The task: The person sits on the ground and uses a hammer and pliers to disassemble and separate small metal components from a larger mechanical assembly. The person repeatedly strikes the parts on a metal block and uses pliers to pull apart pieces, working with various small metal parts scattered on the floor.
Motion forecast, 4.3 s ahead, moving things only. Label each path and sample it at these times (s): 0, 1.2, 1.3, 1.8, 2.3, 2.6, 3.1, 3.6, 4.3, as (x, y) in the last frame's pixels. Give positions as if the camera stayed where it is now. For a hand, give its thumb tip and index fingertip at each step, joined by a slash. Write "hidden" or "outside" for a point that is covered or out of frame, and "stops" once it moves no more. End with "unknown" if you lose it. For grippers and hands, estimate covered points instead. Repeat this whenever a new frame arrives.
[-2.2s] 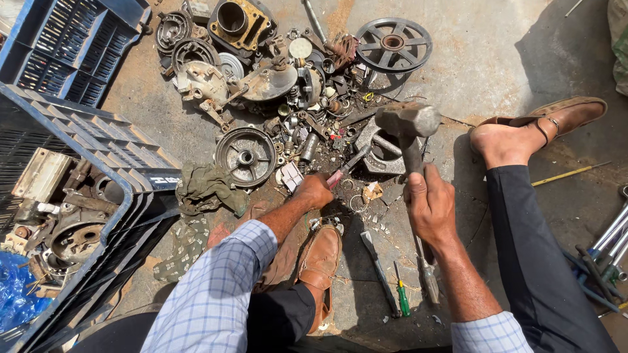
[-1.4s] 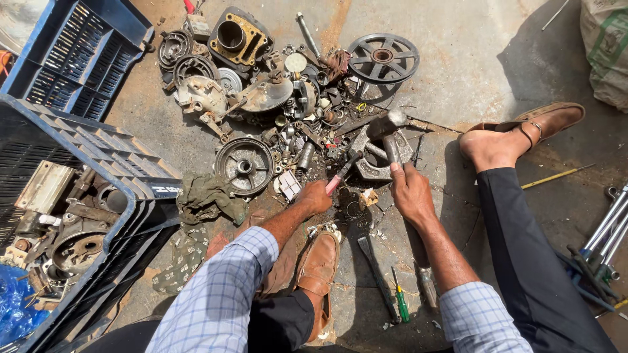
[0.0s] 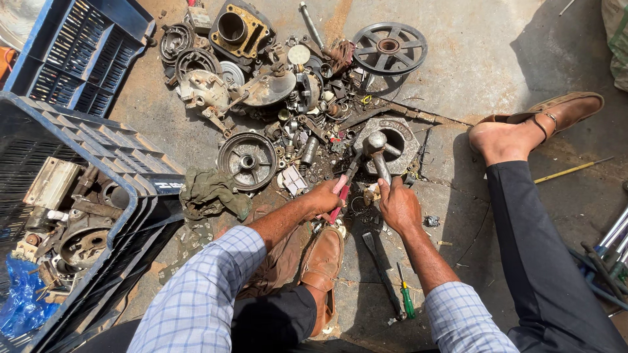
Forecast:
steel sledge hammer: (381, 165) (418, 158) (390, 163) (461, 151) (410, 158) (411, 208) (446, 228) stops
red-handled pliers: (344, 182) (346, 178) (344, 179) (346, 178) (332, 185) (295, 194) (302, 223) (306, 217) (338, 206)
small dark metal part: hidden (368, 152) (367, 153) (368, 152) hidden hidden hidden hidden (370, 183)
left hand: (346, 205)/(346, 184) (343, 193)/(340, 189) (337, 197)/(336, 190) (342, 195)/(336, 192) (335, 190)/(328, 190) (286, 208)/(281, 211) (295, 244)/(297, 236) (302, 237)/(306, 232) (324, 227)/(327, 197)
right hand: (380, 178)/(391, 189) (410, 179)/(413, 180) (390, 178)/(395, 185) (435, 185)/(431, 172) (412, 181)/(418, 192) (407, 218)/(414, 224) (406, 219)/(410, 206) (347, 176)/(350, 176) (382, 184)/(377, 186)

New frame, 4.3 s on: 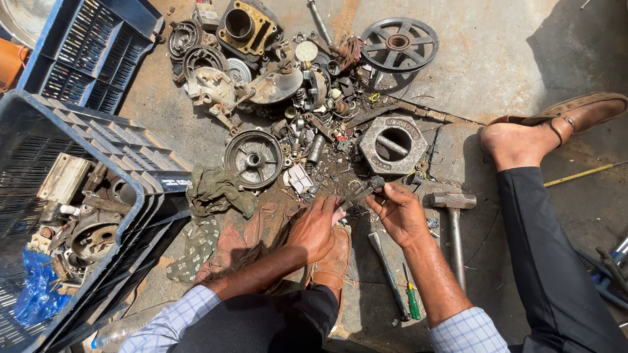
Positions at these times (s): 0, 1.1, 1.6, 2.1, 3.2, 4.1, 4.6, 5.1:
red-handled pliers: (343, 205) (338, 208) (335, 210) (331, 208) (330, 203) stops
small dark metal part: (377, 182) (373, 188) (374, 195) (368, 207) (372, 202) (370, 199) (373, 202) (368, 202)
left hand: (329, 226)/(333, 196) (319, 225)/(322, 200) (327, 217)/(324, 198) (313, 211)/(321, 192) (316, 210)/(315, 180) (308, 207)/(314, 181) (325, 213)/(320, 183) (304, 211)/(309, 181)
right hand: (388, 184)/(384, 186) (377, 192)/(372, 179) (380, 188)/(370, 191) (374, 197)/(362, 204) (373, 202)/(368, 196) (375, 200)/(372, 195) (380, 202)/(374, 198) (370, 203)/(369, 195)

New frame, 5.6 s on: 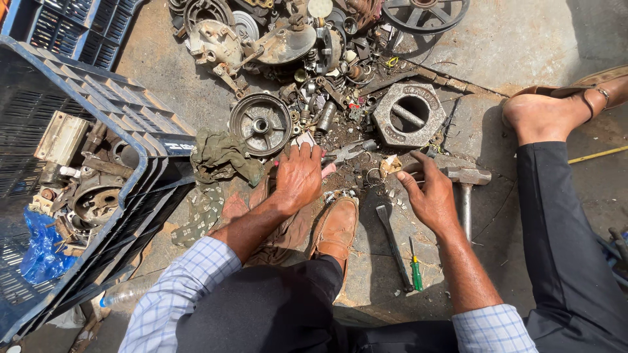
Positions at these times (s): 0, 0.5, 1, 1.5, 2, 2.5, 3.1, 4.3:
steel sledge hammer: (466, 204) (467, 209) (451, 198) (430, 202) (453, 210) stops
red-handled pliers: (334, 159) (351, 138) (346, 142) (325, 165) (325, 169) (324, 174) (343, 176) (356, 171)
small dark metal part: (371, 145) (380, 119) (373, 126) hidden hidden hidden (401, 165) (399, 167)
left hand: (331, 169)/(315, 154) (355, 144)/(337, 135) (339, 159)/(330, 141) (319, 184)/(312, 164) (315, 192)/(312, 171) (331, 192)/(328, 191) (333, 197)/(341, 184) (345, 190)/(348, 180)
right hand: (398, 176)/(412, 156) (450, 229)/(474, 233) (426, 219)/(435, 221) (420, 223)/(423, 227) (390, 167)/(403, 162) (382, 158)/(396, 158) (410, 166)/(400, 167) (408, 158)/(399, 162)

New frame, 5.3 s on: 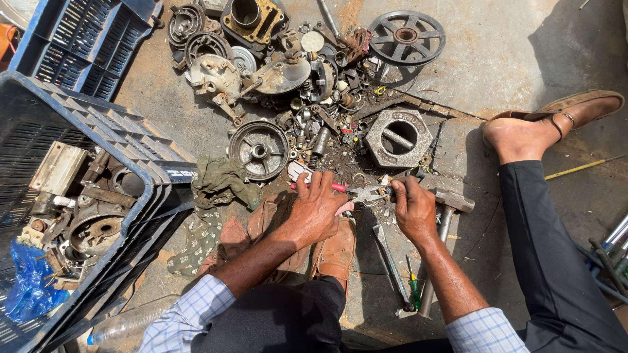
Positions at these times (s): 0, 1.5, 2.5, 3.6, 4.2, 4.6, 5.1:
steel sledge hammer: (444, 228) (444, 228) (444, 228) (443, 229) (442, 221) (429, 170) (411, 160)
red-handled pliers: (350, 195) (353, 191) (362, 196) (347, 160) stops
small dark metal part: (389, 190) (390, 187) (408, 182) (375, 142) stops
left hand: (335, 216)/(341, 204) (332, 206)/(338, 192) (345, 219)/(338, 182) (330, 186)/(322, 165) stops
right hand: (395, 182)/(395, 188) (396, 178)/(398, 185) (376, 198)/(374, 183) (423, 239)/(441, 245) (423, 238)/(430, 240) (418, 190)/(426, 188) (404, 177)/(418, 179)

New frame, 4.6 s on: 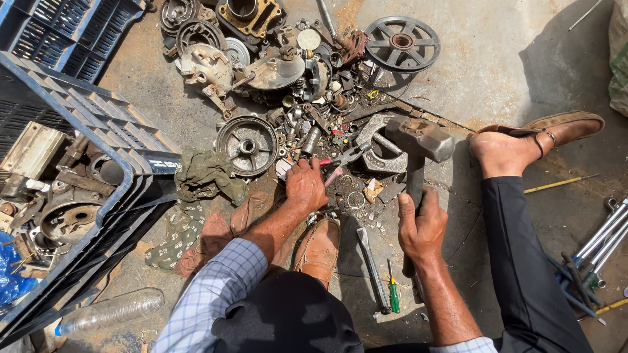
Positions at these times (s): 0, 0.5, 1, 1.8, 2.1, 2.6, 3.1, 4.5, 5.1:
steel sledge hammer: (415, 178) (399, 166) (385, 164) (396, 155) (461, 152) (459, 138) (406, 170) (434, 232) (434, 232)
red-handled pliers: (338, 163) (336, 163) (334, 163) (335, 160) (335, 159) (335, 158) (331, 165) (299, 206) (317, 211)
small dark metal part: (365, 147) (364, 148) (364, 148) (364, 149) (363, 149) (363, 150) hidden hidden (369, 191)
left hand: (321, 190)/(312, 164) (319, 187)/(311, 163) (318, 188)/(307, 161) (317, 183)/(306, 156) (317, 182)/(307, 156) (314, 176)/(306, 153) (313, 169)/(306, 161) (287, 230)/(293, 210) (298, 231)/(315, 206)
right hand: (403, 197)/(412, 195) (391, 182)/(404, 185) (388, 170)/(392, 178) (399, 168)/(400, 185) (443, 177)/(433, 166) (450, 170)/(435, 180) (406, 186)/(407, 203) (362, 182)/(360, 174) (380, 192)/(375, 195)

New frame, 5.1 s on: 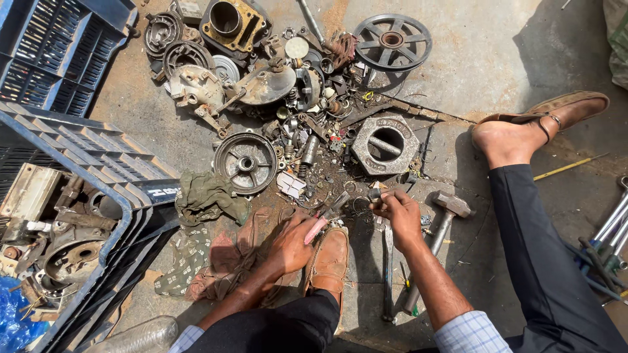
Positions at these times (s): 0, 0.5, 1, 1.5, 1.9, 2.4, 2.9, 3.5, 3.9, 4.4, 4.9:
steel sledge hammer: (441, 233) (441, 233) (441, 233) (441, 233) (441, 233) (441, 233) (441, 233) (439, 233) (444, 228) (454, 172) (424, 158)
red-handled pliers: (323, 220) (352, 219) (347, 208) (346, 207) (345, 208) (346, 208) (345, 207) (334, 169) stops
small dark metal part: (374, 194) (391, 209) (391, 206) (388, 204) (388, 205) (388, 203) (385, 195) (361, 153) stops
left hand: (306, 242)/(321, 215) (327, 246)/(349, 218) (322, 229)/(341, 207) (323, 226)/(340, 204) (329, 226)/(340, 205) (314, 227)/(336, 209) (332, 226)/(321, 196) (317, 194)/(311, 167) (326, 186)/(316, 168) (326, 178)/(310, 164) (322, 174)/(309, 161)
right hand: (385, 194)/(380, 198) (405, 212)/(396, 199) (397, 209)/(393, 199) (393, 208)/(390, 197) (393, 209)/(391, 198) (393, 207)/(391, 197) (393, 198)/(390, 187) (420, 244)/(440, 252) (430, 228)/(429, 233) (449, 209)/(437, 186) (424, 178)/(418, 193)

